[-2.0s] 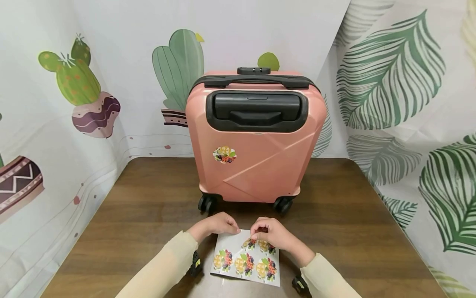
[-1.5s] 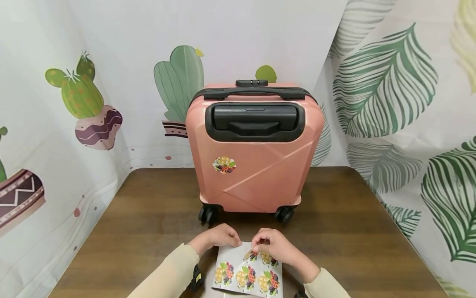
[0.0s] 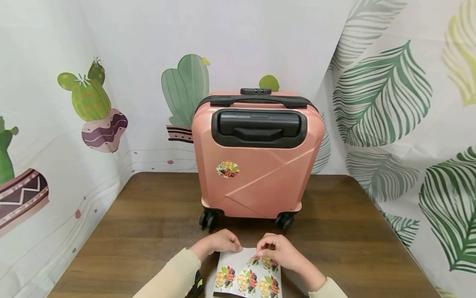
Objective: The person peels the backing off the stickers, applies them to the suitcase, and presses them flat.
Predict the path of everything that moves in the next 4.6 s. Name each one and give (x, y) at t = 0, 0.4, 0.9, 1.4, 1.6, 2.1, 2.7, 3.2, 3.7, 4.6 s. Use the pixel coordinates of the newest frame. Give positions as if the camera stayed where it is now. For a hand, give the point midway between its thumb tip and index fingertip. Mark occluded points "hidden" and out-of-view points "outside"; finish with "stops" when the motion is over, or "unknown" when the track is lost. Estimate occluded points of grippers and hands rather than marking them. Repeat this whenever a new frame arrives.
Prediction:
fruit sticker: (255, 259) (258, 259) (257, 260) (257, 259) (256, 257) (259, 245) (261, 235) (263, 227) (264, 213) (265, 192)
right hand: (257, 254) (260, 254) (259, 254) (260, 253) (260, 252) (265, 240) (270, 230) (273, 224) (274, 213) (277, 193)

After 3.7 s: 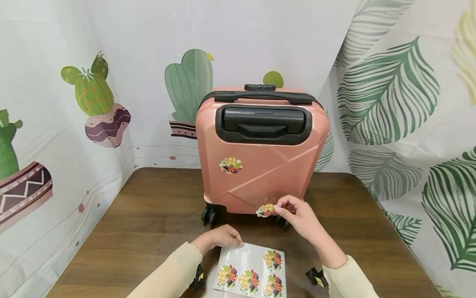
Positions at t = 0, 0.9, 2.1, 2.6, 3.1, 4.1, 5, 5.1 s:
fruit sticker: (266, 210) (268, 189) (263, 173) (264, 170) (264, 168) stops
right hand: (277, 210) (280, 190) (275, 175) (276, 172) (275, 168) (271, 166) stops

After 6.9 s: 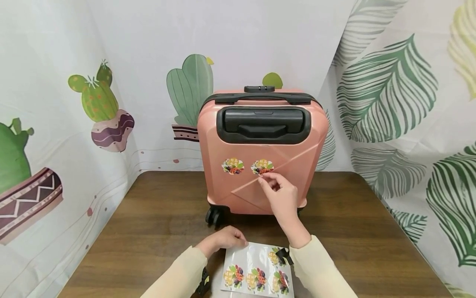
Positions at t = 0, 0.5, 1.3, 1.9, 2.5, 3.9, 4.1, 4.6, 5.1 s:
left hand: (248, 247) (248, 248) (248, 248) (248, 247) (247, 246) (247, 246) (248, 246) (249, 247) (261, 244)
right hand: (261, 178) (271, 193) (283, 218) (283, 237) (282, 245) (283, 249) (284, 249) (282, 249) (280, 250)

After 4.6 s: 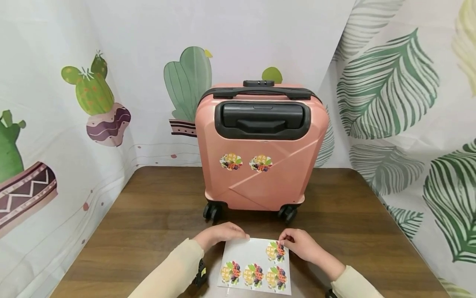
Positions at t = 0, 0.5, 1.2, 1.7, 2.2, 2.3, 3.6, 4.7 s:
left hand: (246, 242) (258, 240) (261, 243) stops
right hand: (280, 245) (277, 246) (274, 244) (275, 246) (274, 239) (273, 239) (264, 245) (266, 247)

